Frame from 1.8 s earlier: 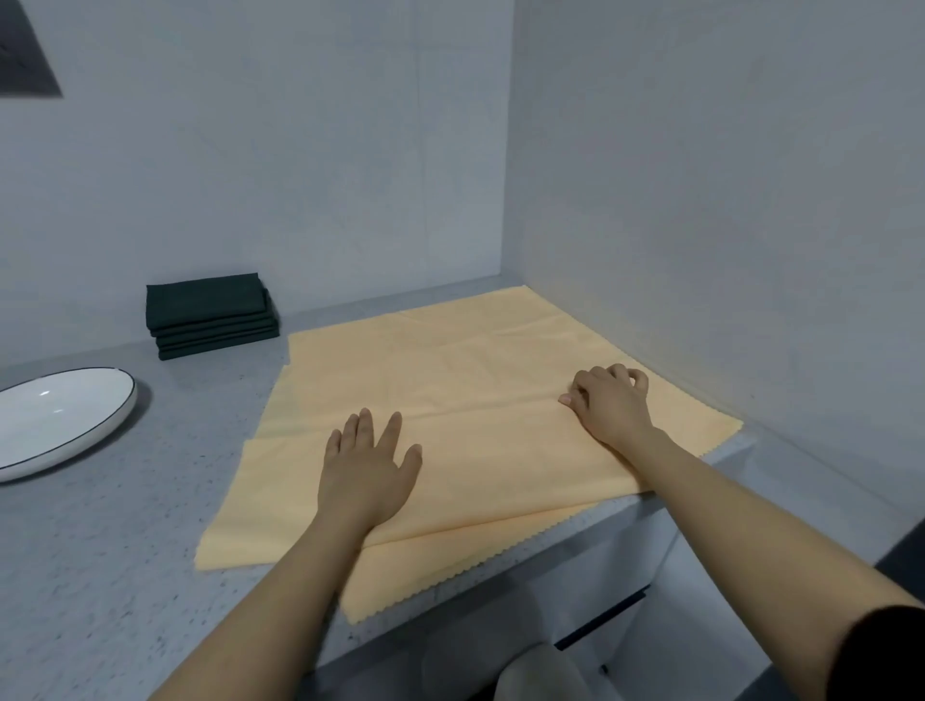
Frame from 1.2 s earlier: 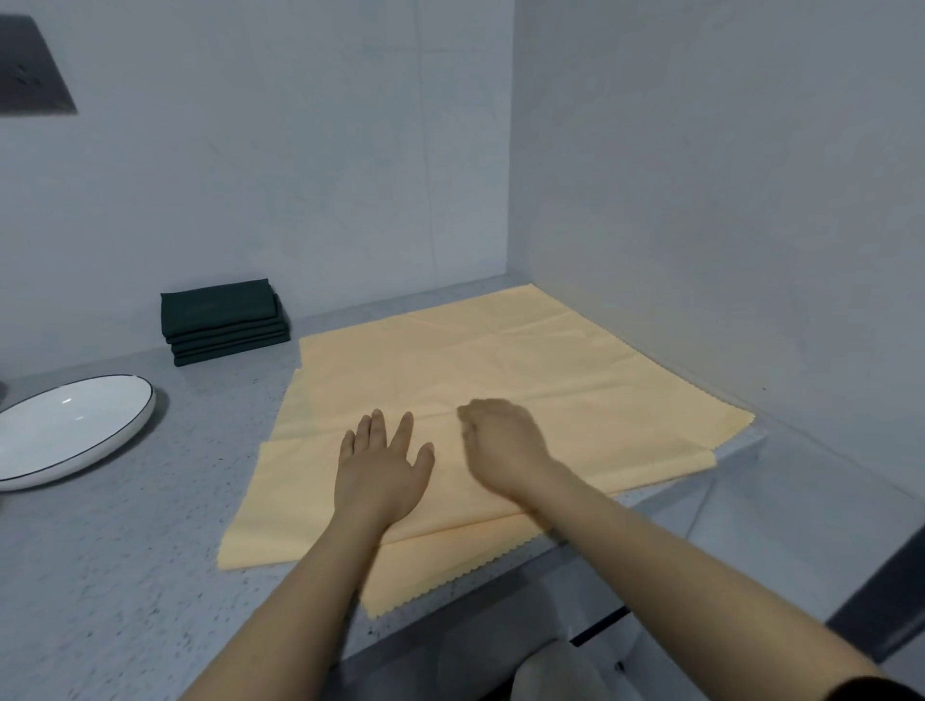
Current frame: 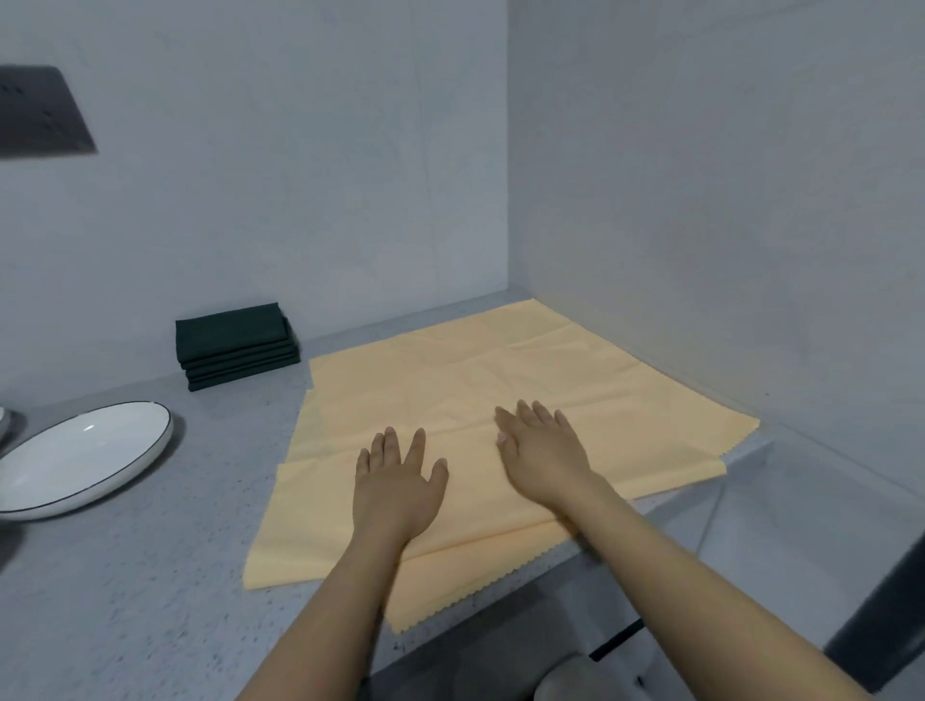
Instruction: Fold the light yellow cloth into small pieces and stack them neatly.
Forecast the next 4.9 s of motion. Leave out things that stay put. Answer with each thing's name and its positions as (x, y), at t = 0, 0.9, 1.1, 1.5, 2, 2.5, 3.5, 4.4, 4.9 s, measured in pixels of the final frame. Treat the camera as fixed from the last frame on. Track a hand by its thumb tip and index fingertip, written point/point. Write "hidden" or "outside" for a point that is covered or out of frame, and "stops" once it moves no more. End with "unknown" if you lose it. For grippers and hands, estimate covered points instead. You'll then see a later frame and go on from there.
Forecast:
light yellow cloth: (477, 455) (467, 457) (464, 455) (463, 461) (454, 435) (454, 431) (483, 471) (487, 478) (502, 471)
left hand: (438, 455)/(415, 421) (403, 468)/(392, 431) (369, 469)/(353, 434) (374, 425)/(372, 430) (392, 360)/(397, 362) (388, 360)/(388, 369) (372, 533)/(382, 523) (383, 518)/(364, 552) (476, 441)/(466, 412)
right hand: (501, 427)/(498, 400) (480, 440)/(474, 410) (479, 440)/(473, 411) (476, 413)/(477, 401) (466, 354)/(467, 343) (476, 346)/(475, 353) (536, 501)/(534, 500) (544, 514)/(538, 510) (540, 513)/(534, 510)

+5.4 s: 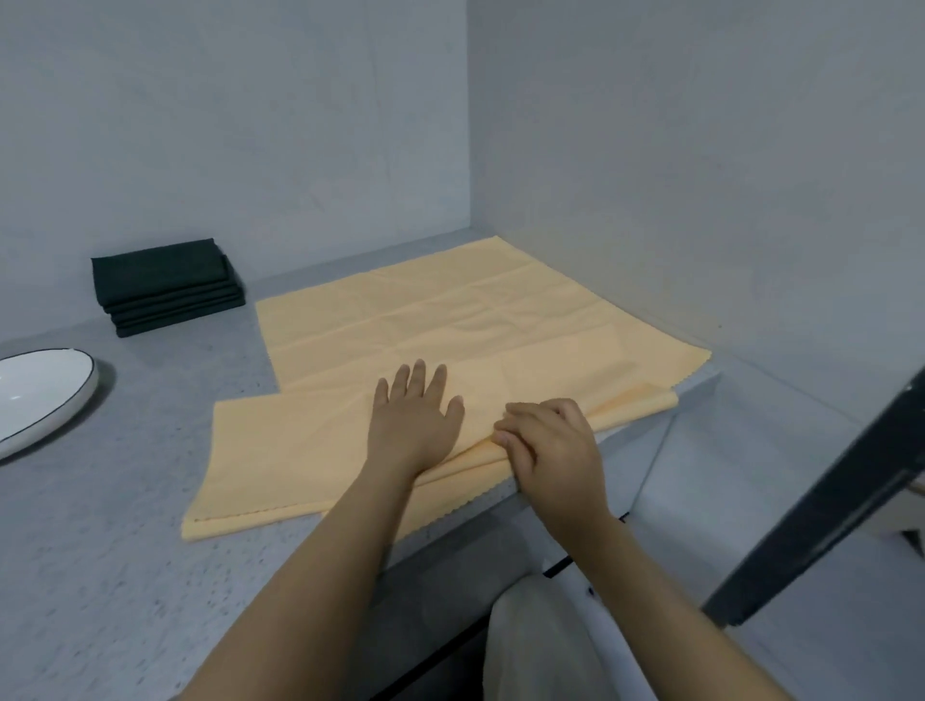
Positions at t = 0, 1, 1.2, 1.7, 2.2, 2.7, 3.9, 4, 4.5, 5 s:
light yellow cloth: (465, 409) (469, 415) (471, 413) (475, 414) (465, 410) (474, 415) (451, 423) (450, 421) (465, 401) (473, 398)
left hand: (456, 395)/(441, 359) (456, 393)/(440, 358) (457, 393)/(440, 357) (458, 393)/(441, 358) (454, 392)/(440, 355) (456, 396)/(441, 360) (315, 426)/(294, 394) (305, 419)/(295, 393) (273, 416)/(260, 405) (259, 428)/(226, 437)
right hand: (505, 423)/(501, 423) (596, 406)/(613, 384) (594, 405)/(612, 382) (536, 388)/(529, 371) (485, 378)/(479, 353) (561, 353)/(574, 331) (465, 384)/(463, 357) (461, 381)/(456, 353) (368, 422)/(366, 377) (367, 453)/(362, 375)

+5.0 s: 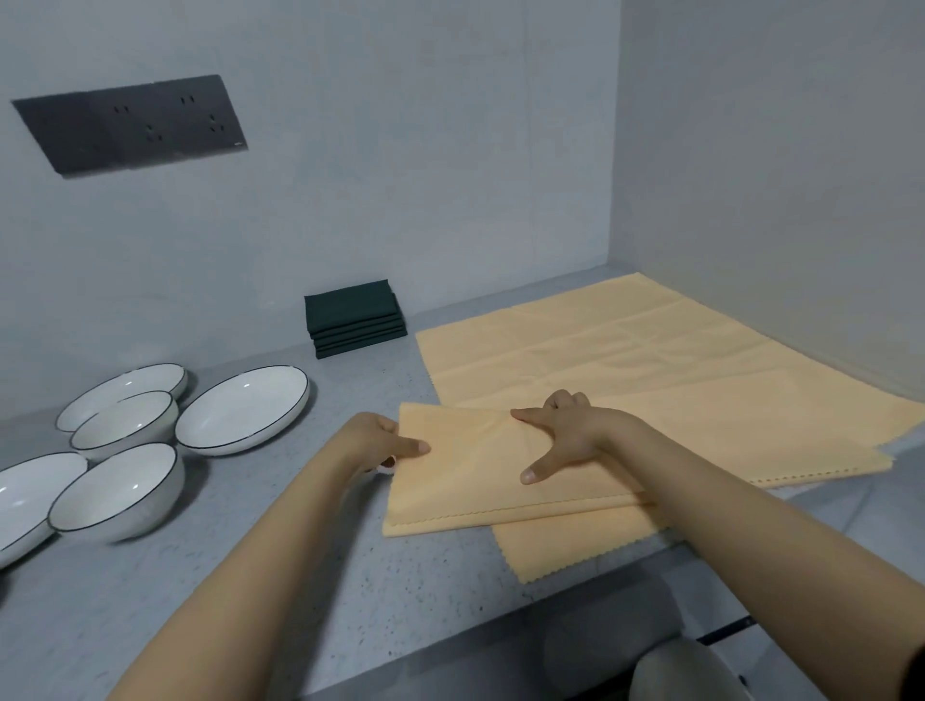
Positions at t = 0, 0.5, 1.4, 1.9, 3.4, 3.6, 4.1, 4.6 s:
light yellow cloth: (629, 437) (659, 437) (680, 419) (659, 432) (539, 443) (523, 457) (521, 453) (527, 439)
left hand: (430, 444)/(405, 448) (467, 374)/(448, 388) (632, 394)/(624, 417) (599, 439)/(577, 400) (490, 420)/(476, 396) (466, 435)/(445, 412) (482, 433)/(473, 411) (521, 470)/(506, 427)
right hand: (522, 479)/(513, 404) (534, 521)/(520, 421) (673, 412)/(660, 416) (666, 461)/(642, 448) (600, 418)/(569, 422) (576, 420)/(545, 426) (554, 425)/(544, 417) (547, 456)/(569, 414)

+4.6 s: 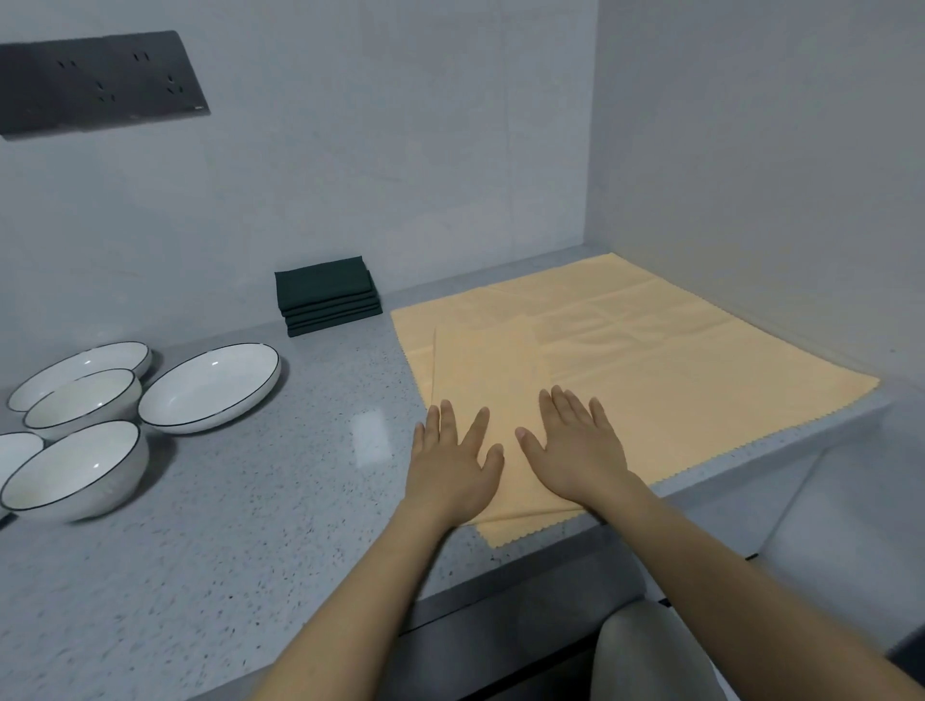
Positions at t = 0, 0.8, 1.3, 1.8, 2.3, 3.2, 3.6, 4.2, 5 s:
light yellow cloth: (502, 412) (499, 417) (499, 410) (505, 420) (510, 451) (513, 449) (509, 445) (507, 442) (505, 434)
left hand: (495, 441)/(481, 401) (445, 391)/(449, 382) (442, 384)/(436, 390) (425, 357)/(440, 376) (456, 415)/(461, 407) (494, 438)/(472, 395) (485, 436)/(467, 399) (504, 505)/(512, 462) (458, 418)/(433, 448)
right hand: (521, 427)/(543, 387) (545, 385)/(537, 374) (545, 376)/(551, 375) (566, 337)/(550, 368) (540, 397)/(535, 390) (523, 425)/(527, 386) (525, 424)/(536, 383) (538, 491)/(521, 471) (543, 412)/(590, 416)

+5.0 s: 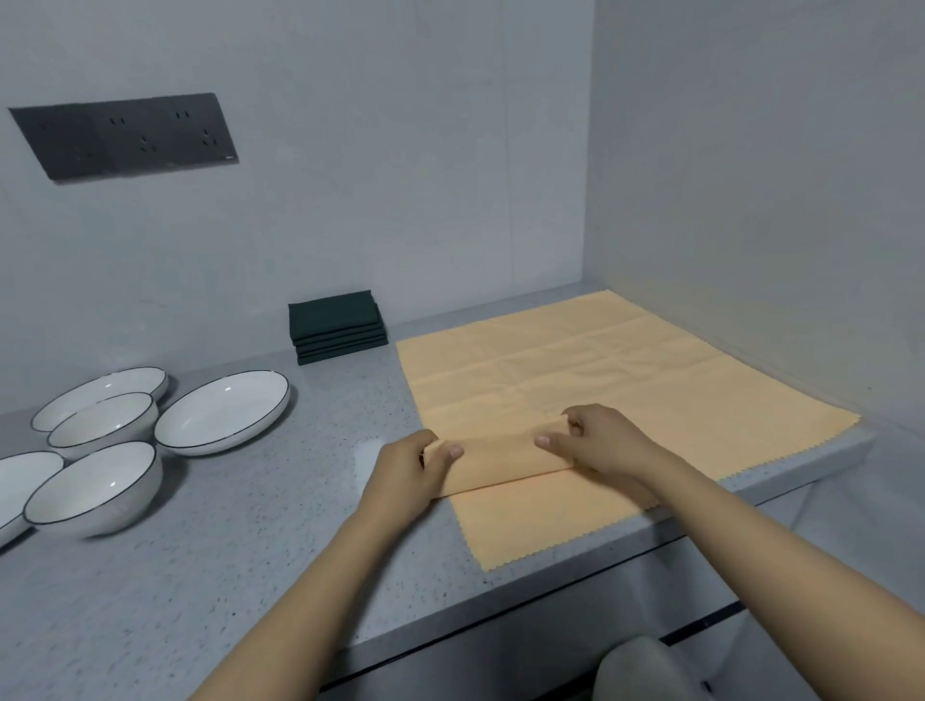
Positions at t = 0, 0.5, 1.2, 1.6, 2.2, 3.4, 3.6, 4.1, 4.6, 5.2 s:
light yellow cloth: (500, 458) (492, 450) (490, 447) (492, 451) (472, 371) (441, 315) (440, 317) (435, 305) stops
left hand: (455, 442)/(432, 471) (437, 423)/(428, 434) (438, 421)/(432, 430) (437, 422)/(432, 431) (416, 374)/(417, 352) (427, 320)/(409, 313) (427, 321)/(410, 314) (438, 318)/(427, 306) (475, 366)/(462, 351) (506, 476)/(498, 441)
right hand: (536, 438)/(581, 443) (528, 405)/(548, 415) (535, 405)/(551, 404) (540, 410)/(545, 413) (524, 349)/(523, 339) (461, 310)/(463, 319) (461, 313)/(462, 317) (465, 315)/(461, 305) (500, 367)/(493, 353) (539, 487)/(530, 445)

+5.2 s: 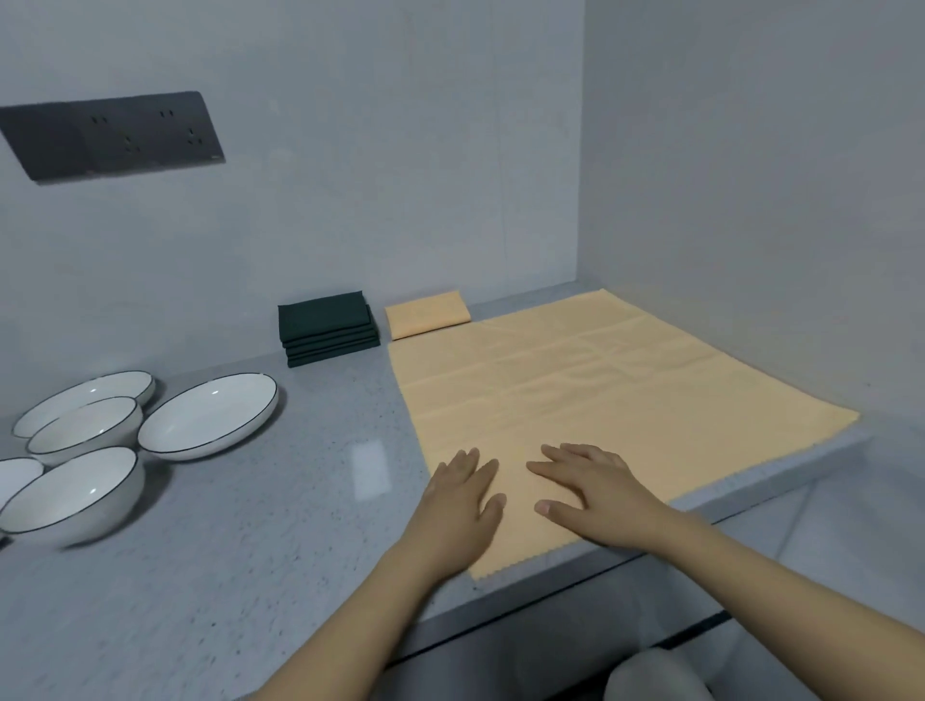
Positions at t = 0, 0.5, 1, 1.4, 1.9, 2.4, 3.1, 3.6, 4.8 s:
light yellow cloth: (581, 395) (585, 402) (587, 398) (582, 390) (587, 434) (580, 420) (582, 424) (585, 422) (556, 423)
left hand: (499, 486)/(491, 449) (486, 517)/(491, 488) (509, 524)/(510, 495) (472, 481)/(440, 514) (420, 495)/(403, 508) (398, 431)/(396, 435) (469, 453)/(451, 420) (495, 439)/(450, 424) (520, 444)/(510, 413)
right hand: (534, 498)/(524, 453) (515, 534)/(514, 525) (510, 485)/(525, 499) (568, 481)/(587, 492) (509, 473)/(519, 463) (481, 419)/(491, 416) (485, 419)/(488, 414) (509, 413)/(503, 415) (553, 423)/(539, 405)

